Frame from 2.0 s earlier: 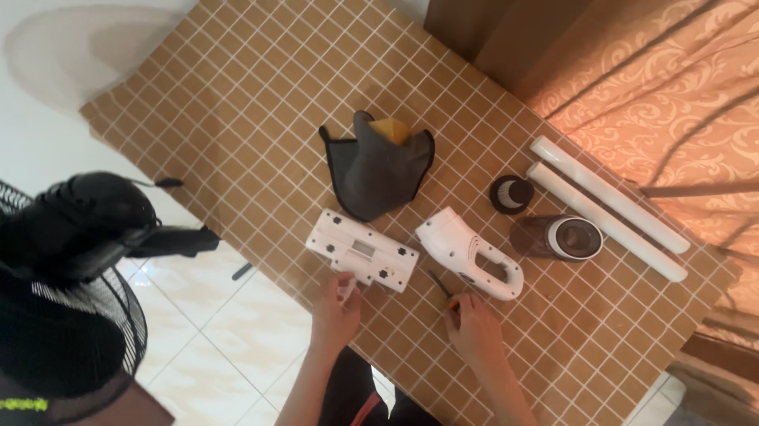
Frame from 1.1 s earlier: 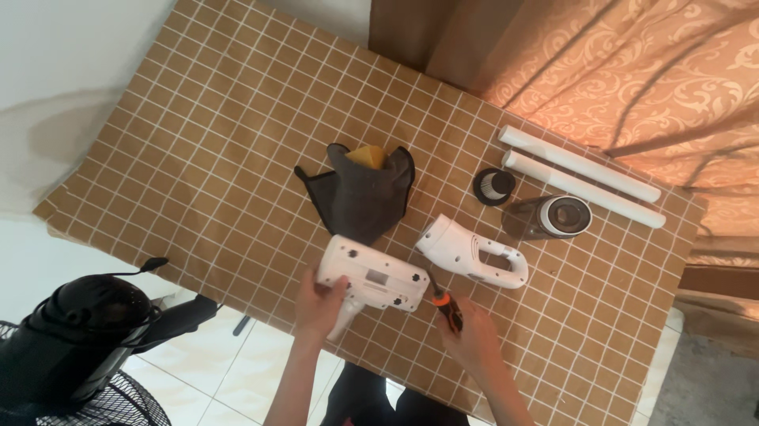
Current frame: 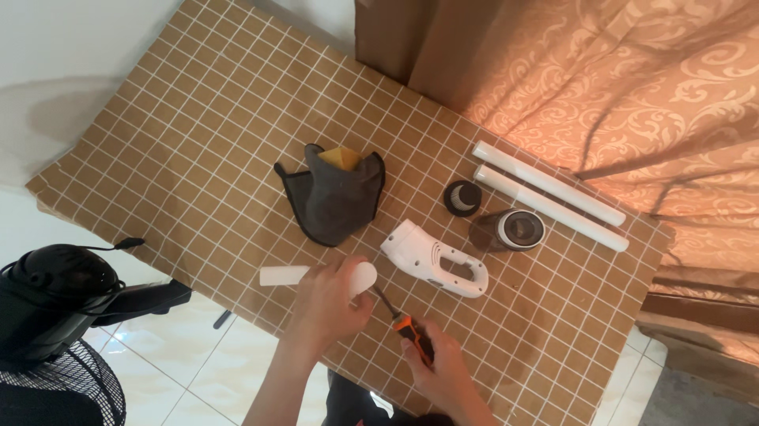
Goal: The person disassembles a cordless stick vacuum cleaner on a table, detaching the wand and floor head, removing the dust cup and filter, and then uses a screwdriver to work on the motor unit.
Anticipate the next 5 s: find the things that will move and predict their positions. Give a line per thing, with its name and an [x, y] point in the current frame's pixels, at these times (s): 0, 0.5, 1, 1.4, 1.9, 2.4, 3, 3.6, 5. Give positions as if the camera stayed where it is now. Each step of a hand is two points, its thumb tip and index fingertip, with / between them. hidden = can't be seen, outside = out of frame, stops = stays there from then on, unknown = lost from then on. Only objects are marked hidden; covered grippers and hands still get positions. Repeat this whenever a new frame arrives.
white vacuum floor head: [353, 280] [336, 277] [336, 280] [340, 284] [338, 283] [336, 281] [327, 284] [329, 279] [318, 267]
orange and black screwdriver: [406, 328] [392, 340] [394, 329] [400, 324] [405, 318] [404, 306] [410, 294] [410, 294] [392, 268]
left hand: [363, 293]/[365, 265] [362, 262]/[360, 270] [361, 263]/[360, 263] [369, 271]/[360, 258] [366, 267]/[357, 259] [363, 261]/[353, 255] [353, 256]/[348, 237] [357, 258]/[347, 240] [331, 243]/[320, 230]
right hand: [405, 342]/[411, 324] [398, 342]/[379, 342] [391, 341]/[393, 334] [399, 340]/[407, 315] [411, 330]/[413, 334] [425, 311]/[429, 296] [419, 307]/[438, 294] [452, 295]/[453, 290] [437, 272]/[430, 263]

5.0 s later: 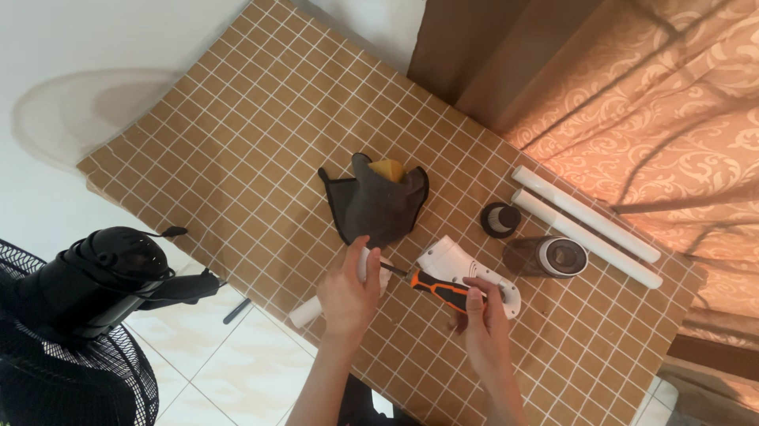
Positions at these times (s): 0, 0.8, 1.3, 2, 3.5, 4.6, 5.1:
white vacuum floor head: [362, 275] [364, 277] [367, 277] [376, 284] [369, 287] [376, 278] [374, 276]
orange and black screwdriver: [428, 283] [426, 283] [432, 288] [438, 299] [431, 309] [437, 312] [432, 305]
left hand: [377, 252]/[365, 238] [375, 253]/[363, 240] [381, 256]/[369, 242] [396, 268]/[382, 252] [373, 268]/[373, 257] [377, 254]/[376, 244] [375, 254]/[373, 243]
right hand: [474, 292]/[465, 281] [480, 286]/[461, 286] [459, 311]/[470, 286] [488, 308]/[462, 305] [468, 322]/[467, 308] [457, 345]/[473, 325] [456, 329]/[466, 315]

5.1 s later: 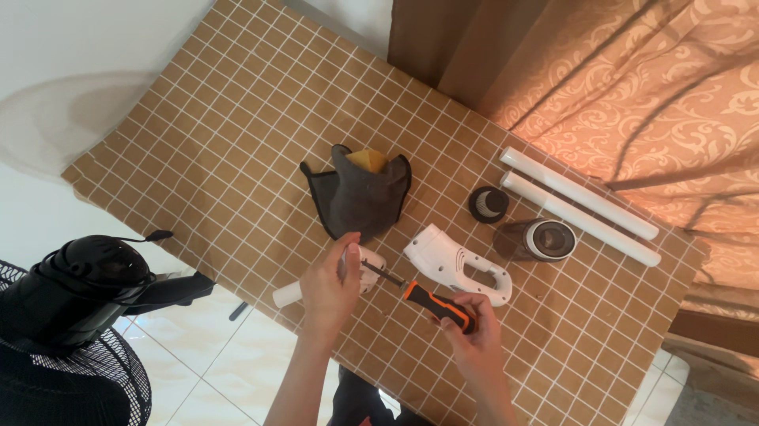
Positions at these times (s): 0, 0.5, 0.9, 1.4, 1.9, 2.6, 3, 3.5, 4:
orange and black screwdriver: [420, 296] [415, 297] [412, 296] [413, 283] [424, 287] [432, 301] [430, 308] [427, 314] [430, 300]
left hand: [355, 247]/[355, 236] [350, 246]/[352, 234] [351, 246]/[353, 234] [347, 244]/[350, 233] [360, 252]/[361, 240] [370, 264]/[362, 245] [375, 263]/[372, 248] [377, 264]/[373, 253] [371, 264]/[364, 251]
right hand: [446, 318]/[455, 304] [448, 312]/[444, 304] [443, 311]/[441, 303] [439, 300]/[443, 282] [443, 310]/[457, 285] [456, 324]/[464, 298] [442, 337]/[450, 308] [443, 332]/[445, 314] [457, 317]/[461, 302]

